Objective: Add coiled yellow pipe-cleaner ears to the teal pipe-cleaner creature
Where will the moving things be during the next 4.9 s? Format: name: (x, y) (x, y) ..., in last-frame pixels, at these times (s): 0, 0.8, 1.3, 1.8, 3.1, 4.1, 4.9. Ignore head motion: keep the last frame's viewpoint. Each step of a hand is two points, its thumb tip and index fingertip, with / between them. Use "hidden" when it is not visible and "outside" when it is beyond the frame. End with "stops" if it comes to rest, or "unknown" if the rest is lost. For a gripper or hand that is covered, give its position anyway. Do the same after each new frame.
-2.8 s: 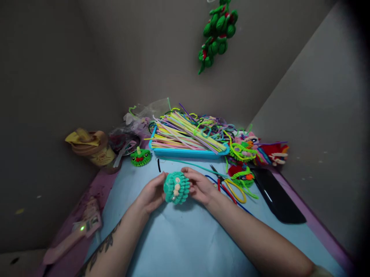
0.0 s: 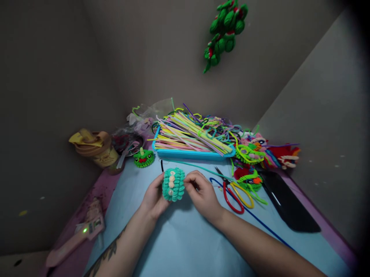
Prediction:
teal pipe-cleaner creature: (173, 185) (170, 180) (169, 180) (171, 180) (179, 194) (175, 175) (177, 176)
left hand: (168, 173)/(175, 173) (164, 171)/(170, 172) (162, 171)/(169, 171) (163, 172)/(170, 171) (166, 175)/(178, 173) (169, 176)/(169, 166) (164, 182)/(165, 167)
right hand: (187, 183)/(185, 186) (185, 188)/(180, 187) (180, 187)/(181, 188) (176, 190)/(178, 190) (188, 177)/(185, 173) (187, 171)/(186, 171) (187, 183)/(182, 169)

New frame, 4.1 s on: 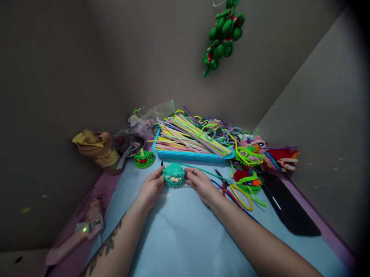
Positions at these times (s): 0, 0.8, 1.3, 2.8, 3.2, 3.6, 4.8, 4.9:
left hand: (168, 176)/(168, 167) (164, 182)/(164, 168) (163, 184)/(168, 178) (160, 175)/(164, 174) (165, 183)/(171, 171) (163, 185)/(171, 171) (173, 187)/(175, 170) (173, 186)/(175, 170)
right hand: (186, 172)/(186, 172) (186, 184)/(182, 170) (178, 181)/(177, 169) (189, 175)/(184, 167) (188, 182)/(177, 172) (190, 185)/(177, 171) (181, 187)/(176, 170) (181, 186)/(176, 170)

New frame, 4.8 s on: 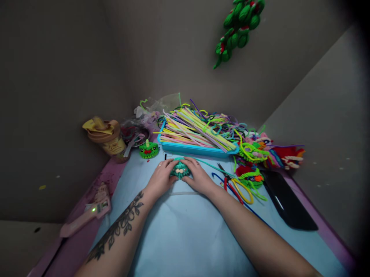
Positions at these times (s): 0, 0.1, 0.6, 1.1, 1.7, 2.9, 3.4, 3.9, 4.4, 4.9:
left hand: (176, 178)/(179, 162) (176, 177)/(179, 162) (176, 178)/(179, 162) (174, 178)/(177, 160) (162, 171)/(167, 154) (171, 167)/(169, 157) (169, 165)/(171, 159) (163, 168)/(169, 162) (164, 169)/(171, 163) (164, 172)/(175, 166)
right hand: (184, 178)/(180, 161) (184, 177)/(179, 161) (185, 176)/(179, 160) (188, 177)/(181, 159) (195, 176)/(187, 155) (189, 170)/(189, 155) (191, 168)/(187, 159) (195, 173)/(184, 164) (195, 175)/(182, 162) (193, 175)/(180, 166)

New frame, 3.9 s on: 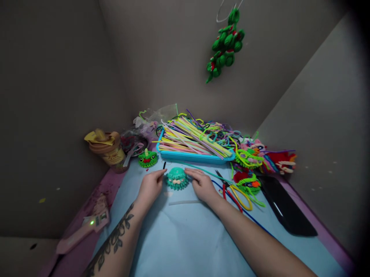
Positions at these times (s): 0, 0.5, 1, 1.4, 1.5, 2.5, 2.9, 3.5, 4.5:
right hand: (194, 181)/(183, 172) (194, 183)/(181, 170) (192, 183)/(179, 173) (200, 154)/(191, 149) (194, 148)/(187, 147) (193, 141)/(190, 136) (195, 146)/(189, 145) (186, 146)/(184, 147) (181, 151)/(180, 152)

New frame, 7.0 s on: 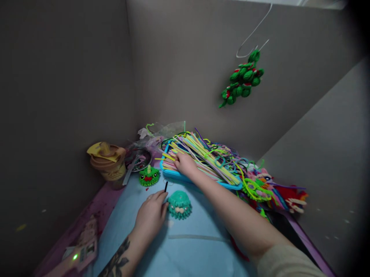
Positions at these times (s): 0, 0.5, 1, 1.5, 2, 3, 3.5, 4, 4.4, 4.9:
yellow pipe cleaner: hidden (162, 140) (171, 202) (160, 184) (158, 182) (159, 171) (160, 172) (156, 174) (167, 186) (172, 168)
left hand: (166, 203)/(169, 194) (166, 201)/(169, 192) (176, 204)/(177, 202) (180, 203)/(181, 202) (181, 203)/(180, 201) (183, 203)/(179, 197) (182, 202)/(178, 198) (180, 200)/(176, 195) (182, 204)/(180, 201) (183, 205)/(183, 199)
right hand: (176, 161)/(175, 161) (164, 140)/(157, 136) (189, 231)/(179, 226) (190, 221)/(188, 220) (191, 221)/(187, 216) (199, 248)/(193, 233) unknown

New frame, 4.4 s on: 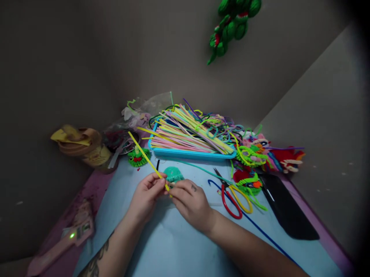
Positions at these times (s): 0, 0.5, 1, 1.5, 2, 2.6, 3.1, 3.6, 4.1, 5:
yellow pipe cleaner: (150, 164) (154, 145) (194, 162) (204, 166) (184, 154) (216, 161) (200, 158) (206, 156) (197, 153) (194, 227)
left hand: (167, 180)/(166, 176) (169, 181)/(170, 175) (177, 191)/(181, 179) (174, 191)/(180, 180) (179, 191)/(173, 171) (177, 192)/(177, 187) (175, 192)/(178, 192) (177, 192)/(180, 192) (181, 195)/(177, 198) (174, 188)/(171, 191)
right hand: (173, 197)/(167, 194) (176, 192)/(171, 193) (178, 184)/(176, 187) (176, 185)/(177, 184) (177, 187)/(177, 184) (181, 181)/(180, 183) (180, 182)/(179, 183) (178, 184)/(178, 185) (178, 186)/(182, 191) (177, 199)/(172, 195)

